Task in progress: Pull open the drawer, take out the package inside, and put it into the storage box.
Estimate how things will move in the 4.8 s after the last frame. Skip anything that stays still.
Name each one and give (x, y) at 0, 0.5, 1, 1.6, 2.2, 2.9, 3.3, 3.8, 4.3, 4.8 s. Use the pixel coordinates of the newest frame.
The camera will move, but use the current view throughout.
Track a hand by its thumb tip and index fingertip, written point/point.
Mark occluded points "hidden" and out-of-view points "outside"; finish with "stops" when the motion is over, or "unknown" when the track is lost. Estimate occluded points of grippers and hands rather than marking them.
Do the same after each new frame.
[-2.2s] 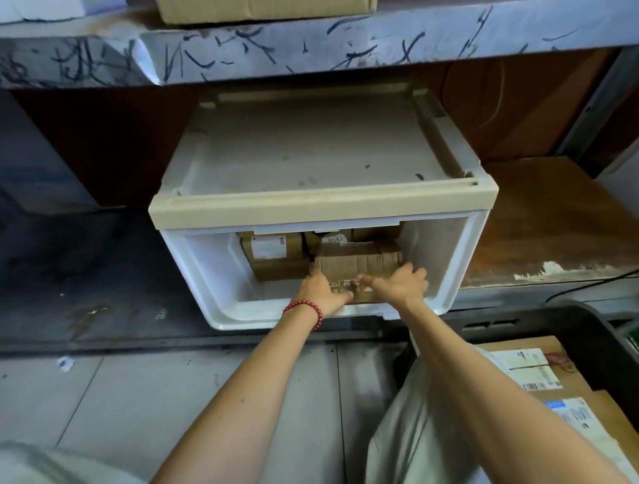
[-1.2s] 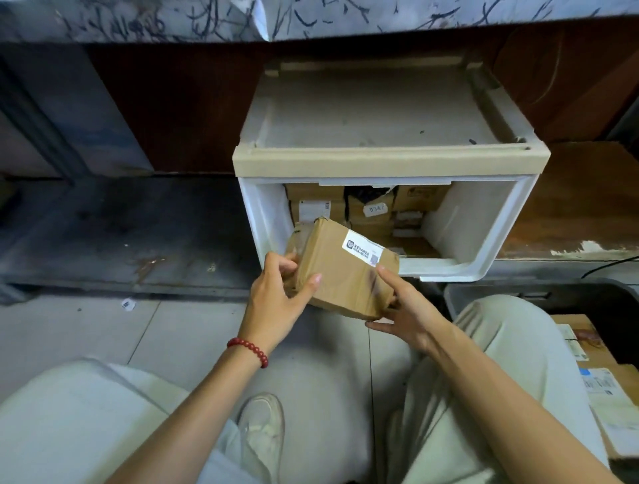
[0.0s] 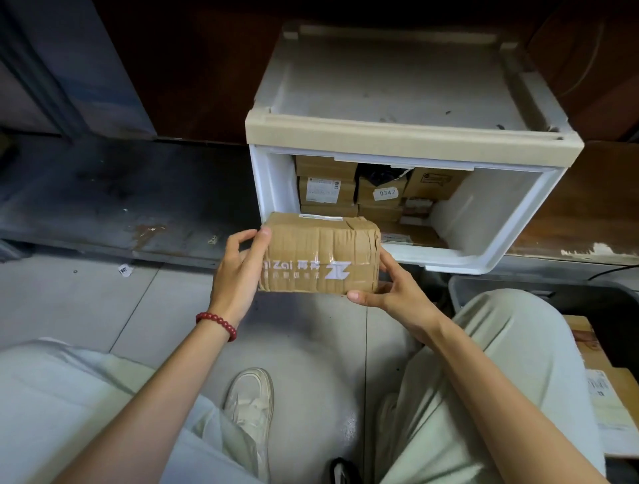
brown cardboard box with white ZaiZai logo: (319, 254) (330, 240) outside outside (549, 442) (552, 434) (548, 435) (537, 427) (536, 425) (547, 431)
left hand: (262, 227)/(258, 229) (302, 245)/(281, 217) (528, 223)/(493, 173) (611, 420)/(611, 365) (501, 426)/(523, 374) (500, 414)/(528, 369) (503, 412)/(523, 369) (490, 403)/(524, 370) (508, 387)/(520, 357) (503, 273)/(487, 245)
right hand: (345, 294)/(358, 241) (368, 253)/(370, 243) (580, 256)/(638, 201) outside (540, 458)/(549, 480) (547, 456)/outside (549, 456)/(569, 479) (517, 445)/(540, 477) (515, 441)/(573, 464) (535, 298)/(567, 286)

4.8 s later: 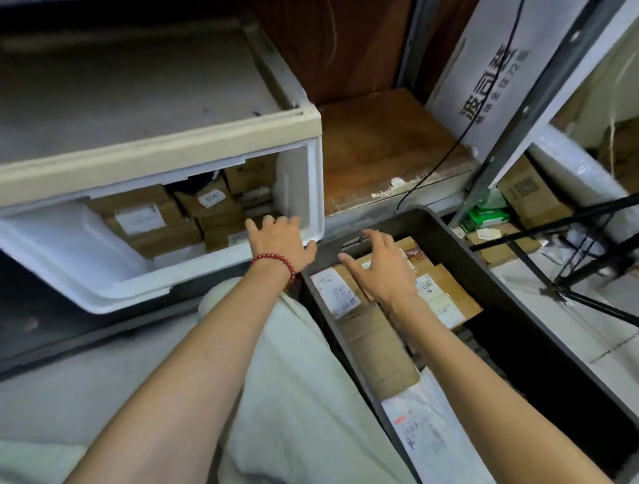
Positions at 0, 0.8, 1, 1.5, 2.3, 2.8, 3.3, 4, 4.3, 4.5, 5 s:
flat cardboard box with red-marked barcode label: (232, 236) (232, 236) (232, 236) (242, 231) (238, 232) (201, 254) (180, 299) (129, 297) (154, 304) (157, 306) (146, 312)
left hand: (315, 238)/(299, 218) (110, 291)/(86, 264) (160, 273)/(143, 251) (218, 237)/(201, 227) (198, 220)/(193, 221) (147, 244)/(124, 243) (125, 344)/(82, 309) (69, 328)/(4, 321) (122, 330)/(82, 314) (118, 333)/(82, 317) (73, 322)/(78, 331)
right hand: (339, 251)/(363, 228) (187, 274)/(212, 241) (202, 259)/(226, 230) (249, 226)/(271, 212) (231, 224)/(256, 226) (222, 242)/(240, 241) (207, 287)/(233, 271) (188, 272)/(193, 257) (201, 262)/(206, 273) (198, 264)/(207, 278) (198, 259)/(213, 275)

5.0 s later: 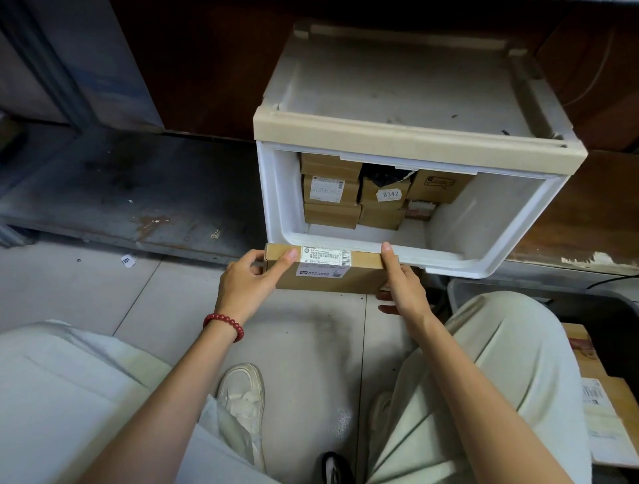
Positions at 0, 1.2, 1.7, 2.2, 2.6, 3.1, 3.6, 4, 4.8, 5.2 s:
flat cardboard box with red-marked barcode label: (327, 268) outside outside (581, 432) (559, 430) (573, 439) hidden hidden hidden hidden
left hand: (294, 250)/(282, 258) outside/(616, 258) (631, 387)/(580, 374) (565, 398)/(560, 361) (545, 418)/(549, 391) (539, 317)/(535, 293) (409, 220)/(402, 196) (320, 226)/(310, 199) (352, 226)/(347, 202) (346, 226)/(340, 203)
right hand: (387, 245)/(382, 264) outside outside (600, 483)/outside (566, 463)/(575, 478) (597, 383)/(614, 383) (433, 224)/(443, 207) (373, 234)/(393, 206) (385, 184)/(389, 195) (383, 183)/(382, 195)

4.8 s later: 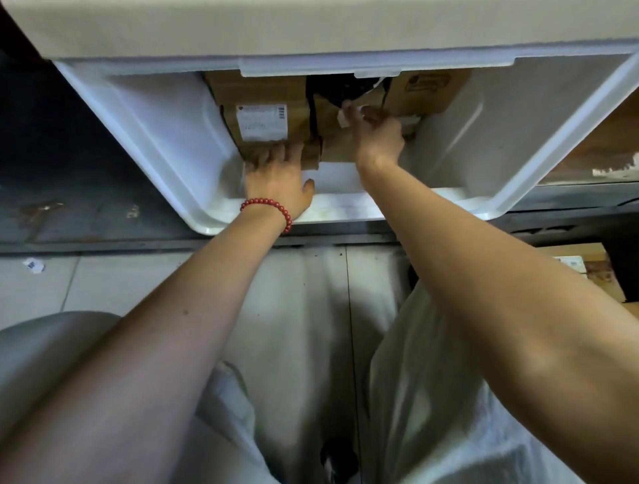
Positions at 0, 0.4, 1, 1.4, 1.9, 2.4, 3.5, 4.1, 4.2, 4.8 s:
black plastic mailer with white label: (344, 88) (346, 87) (378, 105) (350, 159) (323, 240) (294, 327) (258, 354) (267, 326) (265, 320) (275, 326)
left hand: (310, 177)/(296, 139) (301, 177)/(286, 143) (315, 188)/(296, 118) (349, 209)/(303, 111) (313, 262)/(272, 208) (304, 377)/(272, 273) (251, 309)/(260, 281) (258, 281)/(250, 268) (241, 267)/(241, 266) (267, 278)/(240, 230)
right hand: (347, 102)/(355, 118) (343, 101)/(345, 121) (402, 140)/(398, 148) (406, 168)/(400, 176) (390, 186)/(379, 205) (325, 281)/(308, 291) (275, 339)/(278, 271) (288, 287)/(297, 248) (310, 254)/(304, 247) (303, 278)/(322, 224)

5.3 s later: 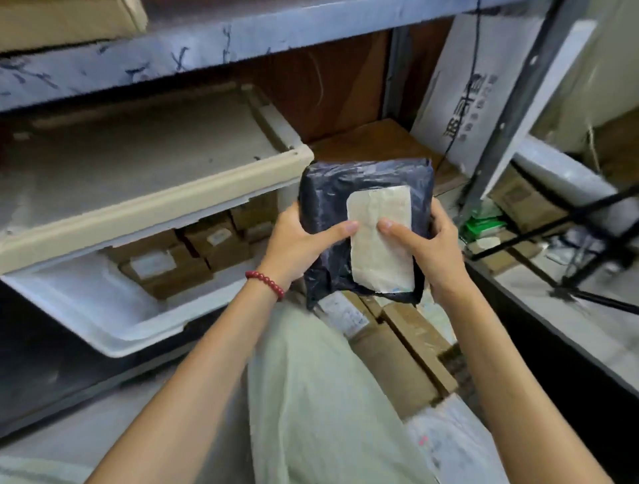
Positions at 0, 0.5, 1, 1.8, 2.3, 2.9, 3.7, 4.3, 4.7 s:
black plastic mailer with white label: (366, 230) (499, 304) (513, 443) (483, 461) (466, 473) hidden hidden hidden hidden
small cardboard box with large white label: (142, 245) (142, 245) (142, 245) (142, 245) (142, 245) (142, 245) (142, 245) (149, 246) (150, 275)
left hand: (358, 223)/(335, 198) (472, 301)/(451, 275) (487, 435)/(477, 380) (483, 407)/(480, 389) (333, 247)/(320, 224) (139, 338)/(119, 311) (167, 280)/(123, 252) (162, 263)/(101, 255) (171, 283)/(132, 285)
right hand: (380, 223)/(396, 196) (490, 313)/(505, 308) (516, 427)/(559, 442) (480, 440)/(517, 437) (343, 248)/(362, 227) (198, 310)/(207, 279) (186, 268)/(192, 235) (170, 260)/(185, 231) (183, 275)/(203, 256)

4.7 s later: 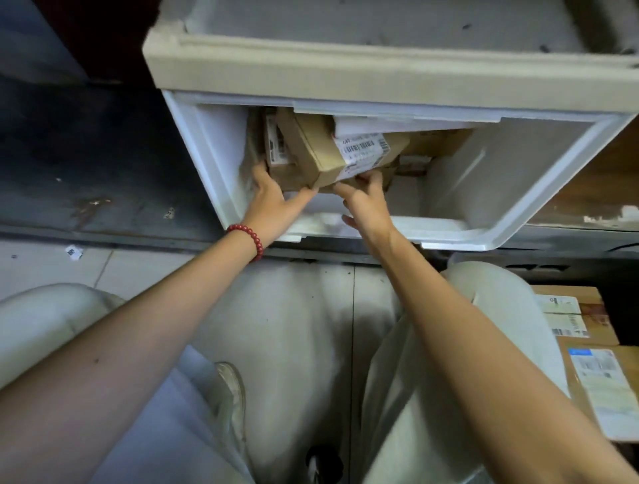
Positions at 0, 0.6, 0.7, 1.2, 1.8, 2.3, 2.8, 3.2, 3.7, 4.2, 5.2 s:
small cardboard box with large white label: (295, 165) (318, 226) (312, 232) (286, 258) (264, 246) (265, 236) (289, 228) (288, 239) (366, 214) outside outside
slim cardboard box with barcode sticker: (339, 148) (345, 301) (345, 301) (345, 301) (345, 301) (345, 301) (345, 301) (345, 301) (345, 301) (345, 301) hidden
left hand: (312, 185)/(268, 165) (305, 211)/(273, 198) (298, 212)/(270, 201) (242, 228)/(230, 238) (246, 267)/(209, 231) (242, 253)/(200, 230) (258, 262)/(230, 216) (240, 248)/(227, 218) (340, 217)/(292, 167) outside outside
right hand: (329, 183)/(355, 167) (376, 205)/(366, 232) (370, 211)/(362, 235) (342, 240)/(341, 234) (319, 276)/(321, 230) (302, 274)/(318, 200) (334, 233)/(339, 215) (363, 215)/(333, 222) (414, 205)/(430, 162) outside outside

